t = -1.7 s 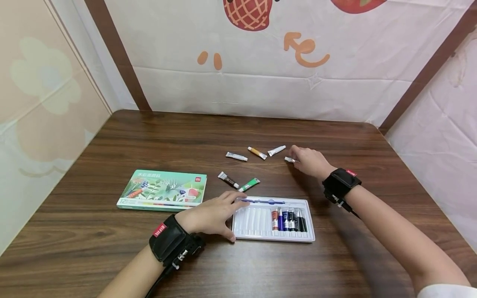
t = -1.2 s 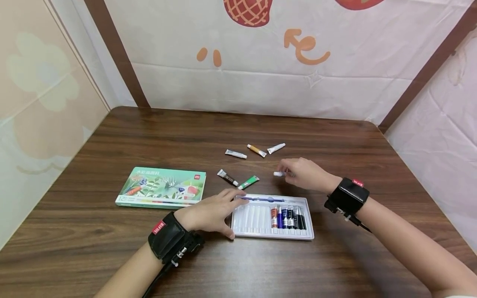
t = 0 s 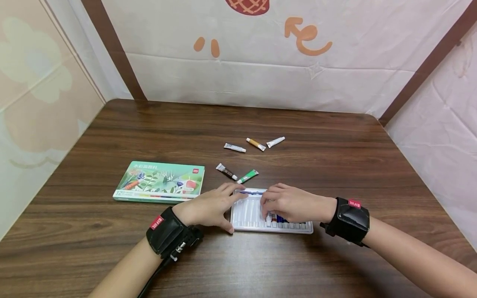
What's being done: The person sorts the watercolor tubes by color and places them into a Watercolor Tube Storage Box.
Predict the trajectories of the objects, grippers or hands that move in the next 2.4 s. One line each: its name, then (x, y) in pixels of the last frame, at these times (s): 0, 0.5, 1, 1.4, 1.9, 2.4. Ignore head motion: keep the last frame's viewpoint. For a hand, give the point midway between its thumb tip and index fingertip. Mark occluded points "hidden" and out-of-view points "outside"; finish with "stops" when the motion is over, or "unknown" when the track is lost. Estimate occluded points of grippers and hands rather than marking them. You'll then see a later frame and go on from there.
right hand: (258, 215) (257, 221) (256, 221) (256, 221) (255, 217) (265, 161)

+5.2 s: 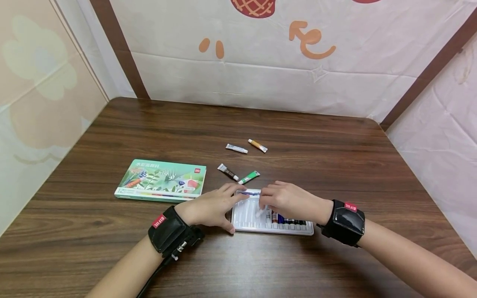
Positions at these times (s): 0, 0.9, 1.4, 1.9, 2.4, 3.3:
gray paint tube: (237, 148) (237, 148) (237, 148) (237, 148) (235, 149) (256, 162)
right hand: (255, 207) (253, 219) (252, 221) (243, 190) (226, 150) (244, 165)

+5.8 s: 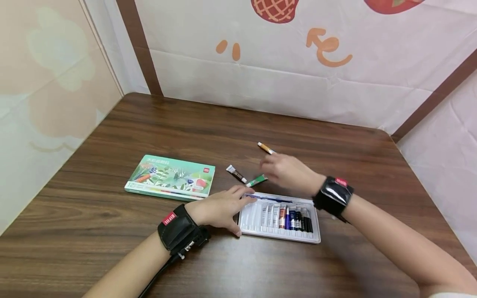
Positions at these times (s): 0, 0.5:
right hand: (253, 175) (252, 149)

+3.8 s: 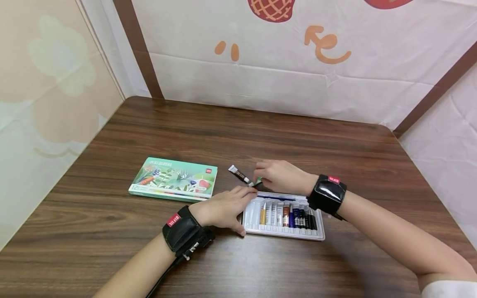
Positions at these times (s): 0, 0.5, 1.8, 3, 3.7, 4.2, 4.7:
green paint tube: (257, 182) (259, 181) (264, 213) (258, 218) stops
right hand: (249, 184) (246, 185) (254, 212) (246, 218) (246, 218) (239, 183) (230, 176)

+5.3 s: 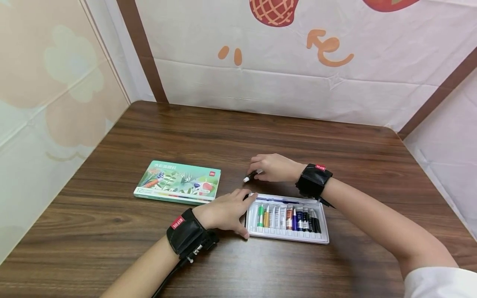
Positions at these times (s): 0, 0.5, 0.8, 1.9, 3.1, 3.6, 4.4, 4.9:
dark brown paint tube: (252, 175) (259, 187) (260, 199) (255, 217) stops
right hand: (242, 177) (249, 187) (251, 199) (247, 215) (247, 215) (247, 221) (247, 214) (260, 222)

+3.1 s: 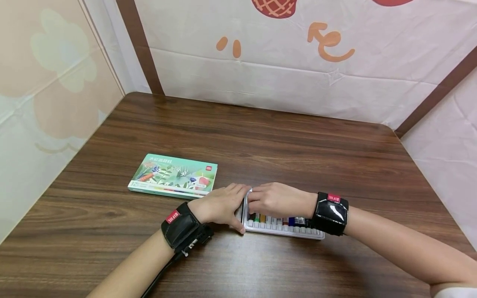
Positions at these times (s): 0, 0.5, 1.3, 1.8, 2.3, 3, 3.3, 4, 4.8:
left hand: (239, 209) (239, 210) (240, 209) (243, 207) (250, 221) (260, 220) (261, 222) (268, 222) (270, 225)
right hand: (244, 211) (244, 218) (243, 210) (256, 218) (260, 220) (274, 223) (273, 220) (276, 220) (283, 216)

